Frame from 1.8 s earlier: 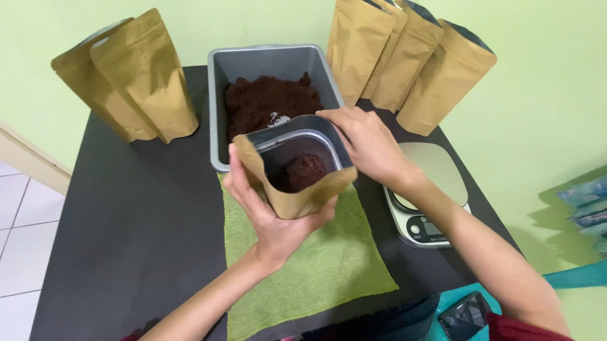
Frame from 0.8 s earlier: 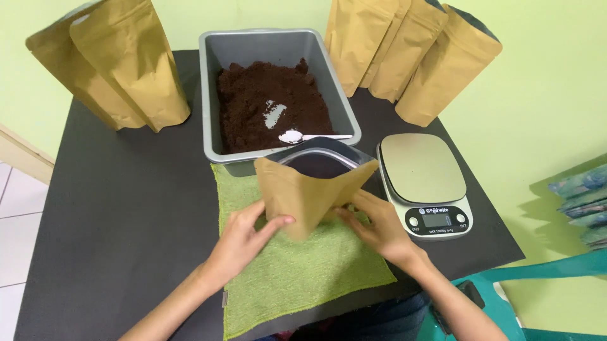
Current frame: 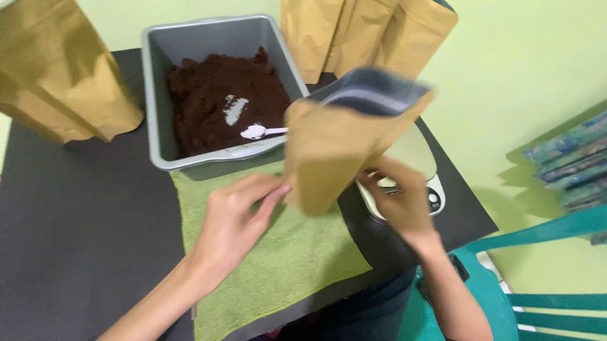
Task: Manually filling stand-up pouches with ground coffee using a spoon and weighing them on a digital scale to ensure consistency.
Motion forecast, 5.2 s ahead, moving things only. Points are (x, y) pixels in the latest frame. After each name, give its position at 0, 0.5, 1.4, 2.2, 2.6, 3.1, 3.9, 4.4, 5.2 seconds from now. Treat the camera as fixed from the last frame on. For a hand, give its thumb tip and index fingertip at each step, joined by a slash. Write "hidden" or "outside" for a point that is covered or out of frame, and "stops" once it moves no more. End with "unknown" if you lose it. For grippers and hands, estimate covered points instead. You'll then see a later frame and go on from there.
kraft stand-up pouch: (341, 142) (417, 105) (413, 115) (413, 115) (416, 107) (271, 162) (266, 252) (252, 247) (256, 175)
white plastic spoon: (266, 132) (266, 132) (266, 132) (266, 132) (266, 132) (266, 132) (266, 132) (266, 132) (262, 145)
left hand: (287, 194)/(295, 187) (369, 136)/(373, 137) (320, 187)/(319, 202) (334, 185)/(335, 174) (373, 137)/(376, 130) (235, 178)/(234, 162) (249, 250)/(205, 220) (229, 237)/(192, 220) (256, 216)/(201, 162)
right hand: (353, 176)/(354, 171) (425, 136)/(430, 141) (343, 246)/(339, 265) (382, 242)/(372, 236) (440, 133)/(444, 127) (305, 196)/(309, 205) (293, 166)/(277, 161) (276, 134)/(285, 131) (310, 150)/(293, 143)

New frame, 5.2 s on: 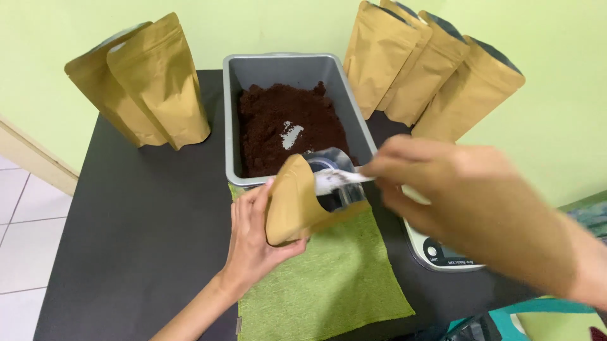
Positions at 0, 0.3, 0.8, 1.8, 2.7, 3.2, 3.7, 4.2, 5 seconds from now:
kraft stand-up pouch: (308, 199) (310, 208) (308, 208) (296, 202) (266, 198) (300, 182) (342, 206) (341, 208) (474, 154)
white plastic spoon: (346, 178) hidden hidden (358, 179) (348, 138) (378, 151) stops
left hand: (307, 239)/(270, 183) (309, 243)/(279, 190) (309, 241)/(279, 188) (305, 239)/(256, 187) (236, 209)/(233, 180) (258, 187)/(267, 180) (299, 232)/(308, 215) (311, 235)/(316, 224) (445, 176)/(442, 159)
right hand: (389, 189)/(372, 180) (371, 198)/(360, 205) (354, 204)/(356, 206) (394, 176)/(382, 177) (380, 149)/(373, 141) (350, 197)/(329, 185) (367, 216)/(362, 214) (371, 225)/(370, 224) (497, 183)/(500, 182)

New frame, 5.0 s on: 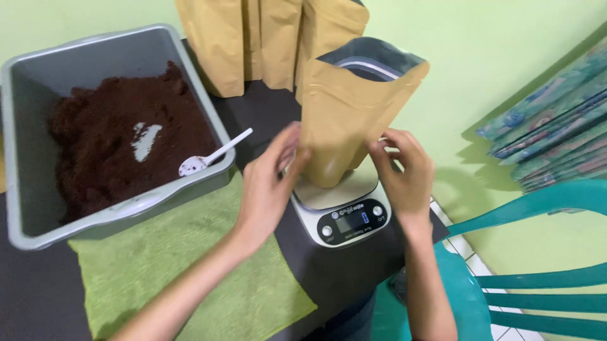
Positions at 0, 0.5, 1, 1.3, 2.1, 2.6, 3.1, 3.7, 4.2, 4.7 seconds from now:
kraft stand-up pouch: (351, 114) (352, 117) (352, 117) (352, 117) (247, 191) (170, 223) (177, 324) (180, 313) (188, 312) (205, 275)
white plastic spoon: (211, 157) (211, 157) (211, 157) (211, 157) (200, 164) (193, 168) (193, 145) (172, 160) (171, 165) (149, 128)
left hand: (308, 157)/(303, 136) (249, 265)/(259, 275) (252, 262)/(260, 274) (254, 259)/(261, 260) (181, 247)/(197, 219) (168, 292)/(112, 223) (157, 325)/(115, 292) (159, 313)/(116, 282) (165, 309)/(118, 279) (189, 312)/(135, 252)
right hand: (374, 143)/(378, 141) (276, 286)/(280, 278) (275, 279)/(279, 277) (294, 278)/(292, 268) (274, 220)/(276, 218) (193, 168)/(191, 157) (213, 133)/(225, 130) (201, 144)/(202, 155) (203, 145)/(203, 157) (183, 114)/(185, 119)

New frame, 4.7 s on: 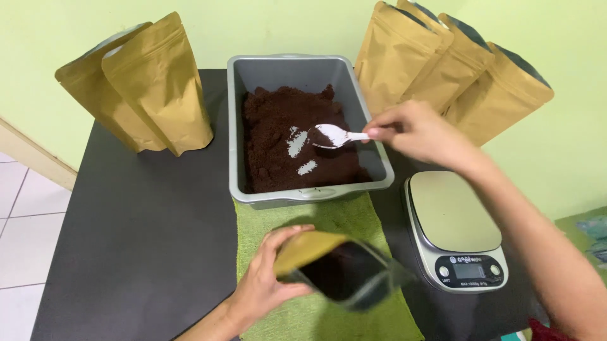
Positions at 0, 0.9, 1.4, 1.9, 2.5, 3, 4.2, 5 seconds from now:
kraft stand-up pouch: (332, 267) (323, 239) (340, 292) (329, 242) (314, 217) (361, 211) (344, 225) (497, 170)
white plastic spoon: (345, 136) (371, 132) (316, 154) (378, 144) (368, 145) (329, 167) stops
left hand: (320, 294)/(297, 228) (319, 279)/(287, 227) (324, 284)/(309, 246) (320, 281)/(292, 221) (322, 262)/(280, 206) (359, 266)/(314, 189) (312, 261)/(312, 243) (455, 186)/(453, 186)
right hand: (372, 133)/(365, 137) (406, 147)/(401, 138) (340, 151)/(334, 156) (422, 153)/(410, 154) (400, 159)/(396, 150) (388, 218)/(377, 199) (376, 251)/(372, 242) (510, 205)/(511, 207)

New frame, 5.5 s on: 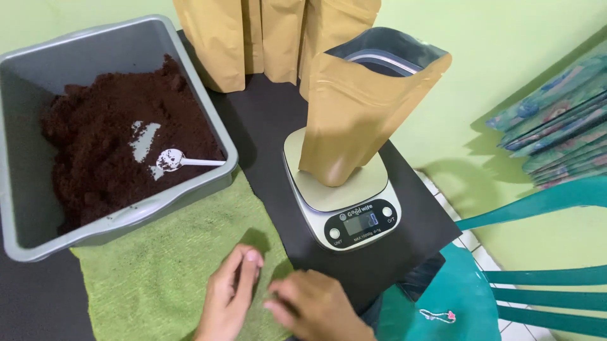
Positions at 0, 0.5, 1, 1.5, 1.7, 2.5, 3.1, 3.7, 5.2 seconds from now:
kraft stand-up pouch: (358, 109) (358, 109) (358, 109) (360, 105) (340, 120) (188, 235) (192, 252) (139, 301) (128, 314)
left hand: (255, 258)/(264, 271) (252, 256)/(261, 272) (265, 230)/(271, 215) (314, 145)/(306, 151) (287, 167)/(284, 180) (141, 304)/(141, 273) (181, 280)/(183, 277) (90, 295)/(92, 273) (85, 311)/(92, 304)
right hand: (270, 300)/(278, 288) (261, 300)/(271, 294) (327, 266)/(325, 256) (378, 138)/(382, 145) (358, 152)/(363, 163) (227, 254)/(222, 246) (188, 262)/(188, 241) (162, 239)/(168, 237) (158, 267)/(161, 261)

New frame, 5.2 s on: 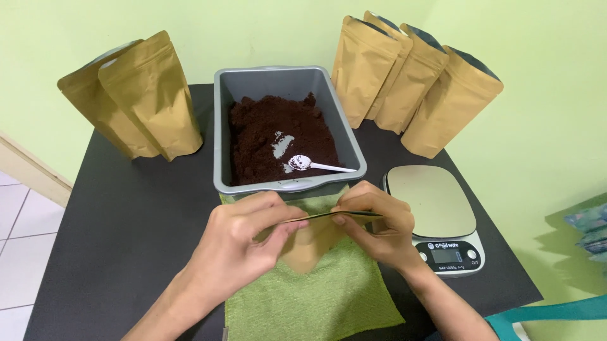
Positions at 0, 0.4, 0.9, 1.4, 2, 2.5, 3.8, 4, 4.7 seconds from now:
kraft stand-up pouch: (315, 237) (313, 237) (310, 242) (311, 244) (315, 249) (315, 239) (107, 150) stops
kraft stand-up pouch: (451, 102) (451, 102) (451, 102) (451, 102) (451, 102) (451, 102) (451, 102) (451, 102) (509, 137)
left hand: (302, 222)/(305, 219) (297, 223)/(296, 223) (289, 232)/(278, 224) (286, 247)/(274, 228) (317, 255)/(320, 232) (286, 227)/(290, 229) (75, 113)/(74, 100) (193, 219)/(196, 192) (264, 221)/(248, 135)
right hand: (334, 215)/(336, 212) (343, 212)/(343, 209) (352, 219)/(355, 216) (358, 229)/(353, 216) (327, 242)/(327, 228) (355, 217)/(352, 216) (381, 157)/(370, 161) (411, 112)/(414, 91) (548, 105)/(559, 98)

